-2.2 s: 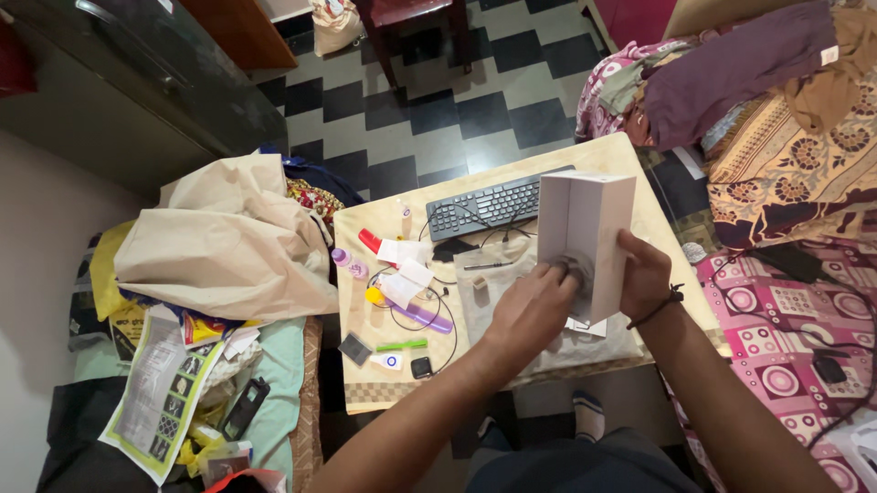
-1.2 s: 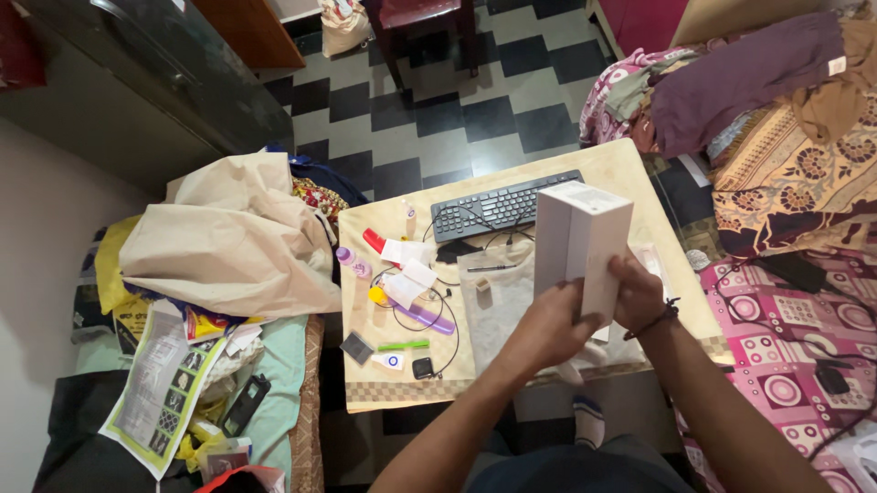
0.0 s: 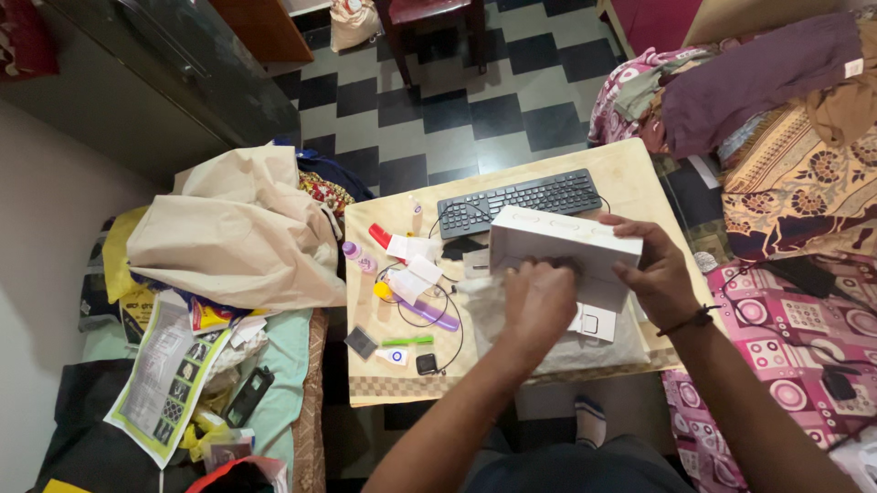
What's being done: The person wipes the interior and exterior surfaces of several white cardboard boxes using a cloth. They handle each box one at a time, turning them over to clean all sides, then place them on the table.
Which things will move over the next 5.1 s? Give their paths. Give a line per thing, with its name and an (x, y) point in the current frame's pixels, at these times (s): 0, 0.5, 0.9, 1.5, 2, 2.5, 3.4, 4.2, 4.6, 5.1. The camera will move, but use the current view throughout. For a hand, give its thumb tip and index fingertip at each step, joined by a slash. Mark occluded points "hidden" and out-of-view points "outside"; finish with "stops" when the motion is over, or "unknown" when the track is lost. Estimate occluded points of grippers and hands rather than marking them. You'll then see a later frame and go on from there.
white cardboard phone box lid: (565, 255) (551, 256) (547, 265) (583, 260) (599, 269) (609, 259) (609, 244) (655, 227) (639, 227) (623, 242)
pale grey wiping cloth: (482, 292) (591, 329) (605, 320) (611, 313) (547, 300) (449, 272) (574, 364) (490, 315) (492, 326) (492, 308)
left hand: (562, 291)/(564, 296) (610, 276)/(608, 279) (596, 263)/(606, 253) (565, 270)/(573, 264) (505, 248)/(514, 219) (398, 239)/(386, 231) (556, 291)/(585, 306) (471, 281)/(468, 283) (481, 311)/(459, 287) (472, 294)/(478, 271)
right hand: (612, 267)/(619, 235) (611, 263)/(606, 242) (630, 241)/(602, 243) (622, 237)/(598, 246) (643, 233)/(620, 241) (676, 225)/(640, 232) (729, 254)/(625, 215) (725, 208)/(663, 185) (694, 201)/(645, 196) (662, 213)/(624, 210)

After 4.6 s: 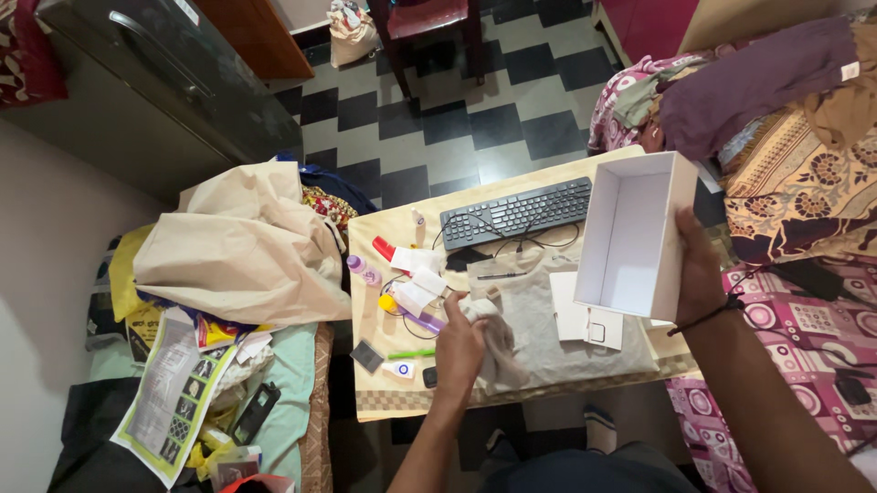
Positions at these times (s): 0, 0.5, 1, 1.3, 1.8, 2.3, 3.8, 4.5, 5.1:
white cardboard phone box lid: (634, 236) (619, 251) (610, 266) (602, 271) (595, 281) (599, 262) (578, 270) (553, 263) (547, 242)
pale grey wiping cloth: (493, 337) (492, 319) (546, 254) (552, 291) (531, 273) hidden (472, 295) (545, 276) (571, 293)
left hand: (482, 322)/(460, 298) (472, 305)/(477, 282) (532, 235)/(526, 221) (563, 268)/(573, 248) (557, 275)/(559, 271) (579, 333)/(617, 318) (536, 302)/(544, 301) (533, 289)/(533, 276) (568, 293)/(579, 283)
right hand: (688, 210)/(640, 205) (657, 221)/(620, 219) (630, 233)/(592, 241) (615, 240)/(585, 252) (606, 248)/(577, 259) (618, 233)/(582, 242) (701, 236)/(616, 223) (608, 264)/(596, 236) (590, 269)/(593, 239)

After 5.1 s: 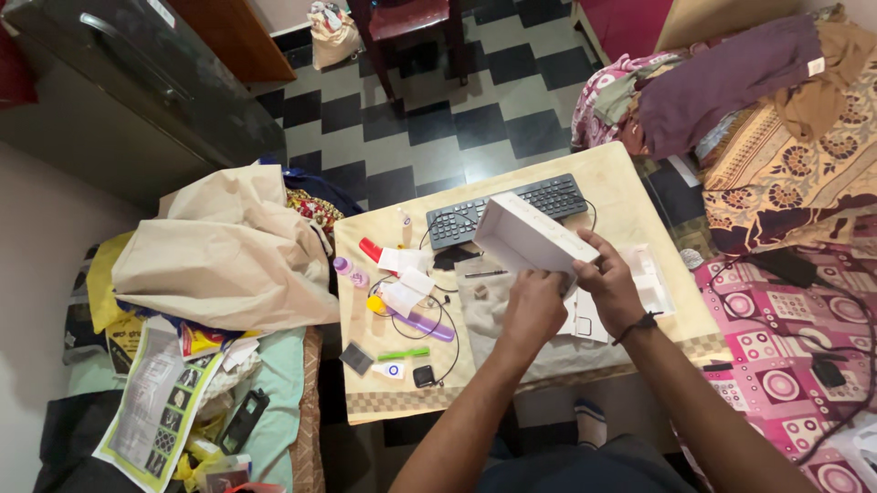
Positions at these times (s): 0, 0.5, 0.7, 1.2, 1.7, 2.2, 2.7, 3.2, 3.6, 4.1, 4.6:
white cardboard phone box lid: (534, 240) (544, 236) (545, 237) (566, 230) (559, 266) (545, 258) (577, 231) (554, 266) (583, 295) (596, 279) (607, 264)
pale grey wiping cloth: (559, 290) (573, 346) (559, 333) (472, 318) (491, 297) (585, 332) (501, 270) (539, 340) (532, 335) (518, 298) (553, 321)
left hand: (556, 290)/(566, 280) (566, 266)/(580, 264) (563, 249)/(573, 255) (538, 280)/(552, 267) (526, 298)/(543, 287) (577, 284)/(591, 267) (477, 230)/(499, 238) (535, 247)/(544, 255) (580, 285)/(579, 280) (522, 259)/(514, 248) (541, 286)/(541, 276)
right hand: (577, 266)/(579, 236) (577, 285)/(591, 248) (569, 297)/(588, 256) (647, 232)/(609, 216) (599, 245)/(597, 239) (585, 257)/(592, 244) (599, 283)/(631, 222) (649, 255)/(632, 210) (604, 260)/(567, 265) (627, 265)/(596, 253) (632, 257)/(609, 240)

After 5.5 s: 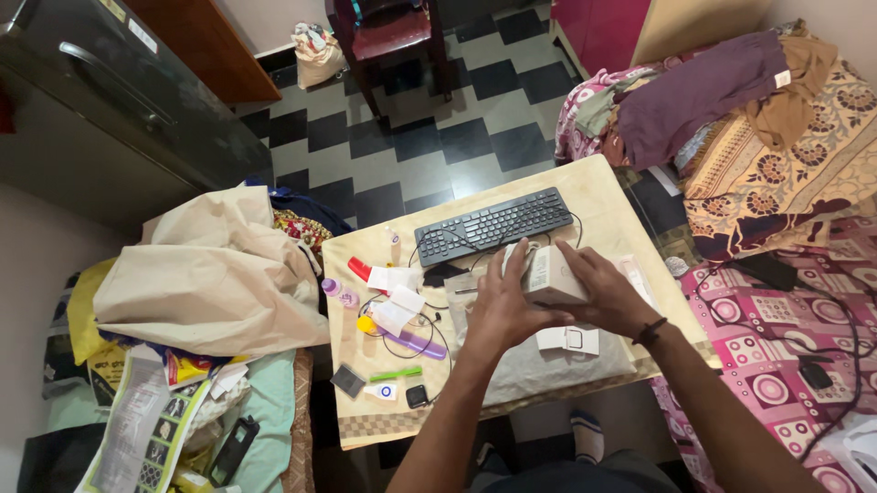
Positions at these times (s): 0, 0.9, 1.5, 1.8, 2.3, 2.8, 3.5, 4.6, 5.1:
white cardboard phone box lid: (554, 275) (593, 253) (576, 262) (569, 265) (545, 302) (539, 287) (577, 250) (559, 273) (564, 280)
pale grey wiping cloth: (515, 263) (545, 343) (514, 331) (503, 331) (504, 330) (496, 329) (543, 344) (521, 273) (518, 244)
left hand: (571, 327)/(523, 239) (564, 307)/(529, 257) (501, 273)/(520, 270) (504, 283)/(516, 278) (511, 249)/(523, 263) (539, 311)/(507, 257) (554, 317)/(529, 278) (521, 303)/(525, 270) (507, 262)/(505, 232)
right hand: (557, 315)/(560, 240) (610, 295)/(602, 256) (584, 284)/(585, 262) (572, 287)/(575, 259) (551, 320)/(562, 256) (548, 315)/(552, 240) (632, 253)/(600, 234) (579, 226)/(544, 246) (582, 235)/(550, 249)

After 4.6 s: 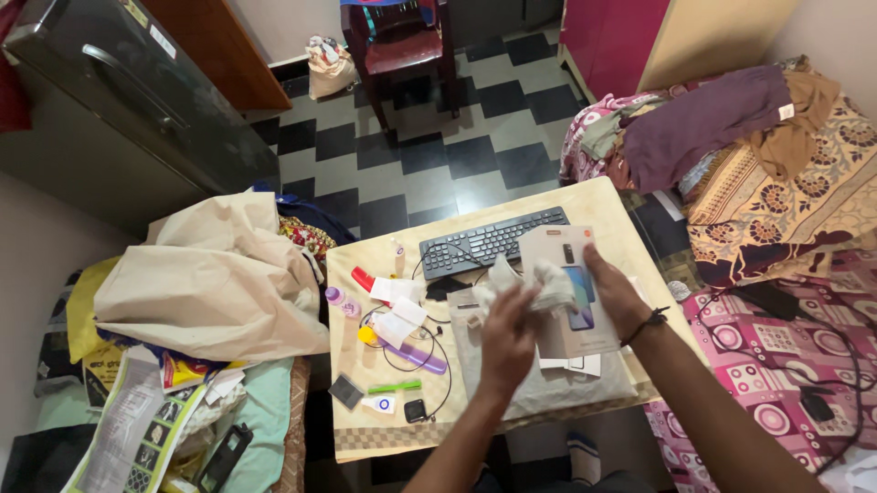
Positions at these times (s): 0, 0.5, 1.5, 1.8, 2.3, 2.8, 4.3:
white cardboard phone box lid: (569, 290) (574, 297) (543, 291) (544, 274) (551, 295) (563, 268) (583, 290)
pale grey wiping cloth: (532, 289) (530, 260) (514, 289) (520, 318) (525, 255) (550, 299) (535, 366)
left hand: (531, 319)/(536, 286) (518, 277)/(517, 247) (517, 275)/(510, 263) (503, 273)/(503, 258) (522, 271)/(516, 247) (540, 325)/(550, 308) (565, 350)/(555, 334)
right hand: (590, 244)/(554, 263) (594, 253)/(560, 266) (538, 319)/(542, 259) (540, 303)/(551, 247) (559, 279)/(553, 258) (575, 264)/(572, 257) (622, 261)/(589, 264)

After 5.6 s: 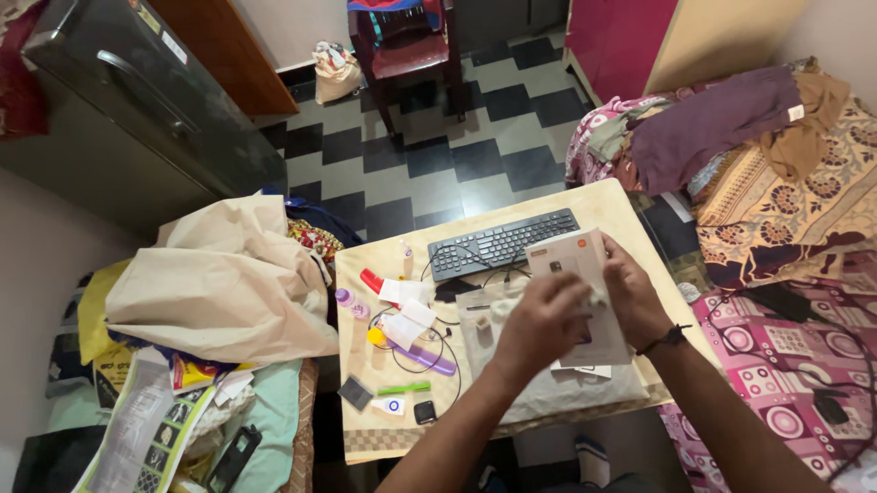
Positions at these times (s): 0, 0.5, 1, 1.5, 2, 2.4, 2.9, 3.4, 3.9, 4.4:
white cardboard phone box lid: (580, 297) (581, 300) (583, 304) (583, 307) (587, 291) (590, 307) (596, 287) (571, 281) (581, 294) (635, 274)
pale grey wiping cloth: (589, 301) (554, 281) (556, 319) (571, 347) (611, 328) (551, 314) (585, 371) (489, 285) (542, 342) (542, 371)
left hand: (580, 315)/(587, 291) (583, 279)/(584, 267) (559, 256)/(557, 237) (549, 271)/(544, 252) (596, 335)/(606, 321) (555, 265)/(552, 246) (588, 343)/(590, 322) (559, 286)/(555, 266) (531, 265)/(538, 261) (532, 334)/(527, 325)
right hand: (616, 265)/(586, 237) (607, 247)/(583, 237) (589, 256)/(581, 243) (585, 263)/(585, 249) (607, 250)/(597, 240) (591, 259)/(583, 246) (622, 245)/(610, 235) (591, 286)/(587, 278) (626, 276)/(609, 272) (682, 260)/(661, 243)

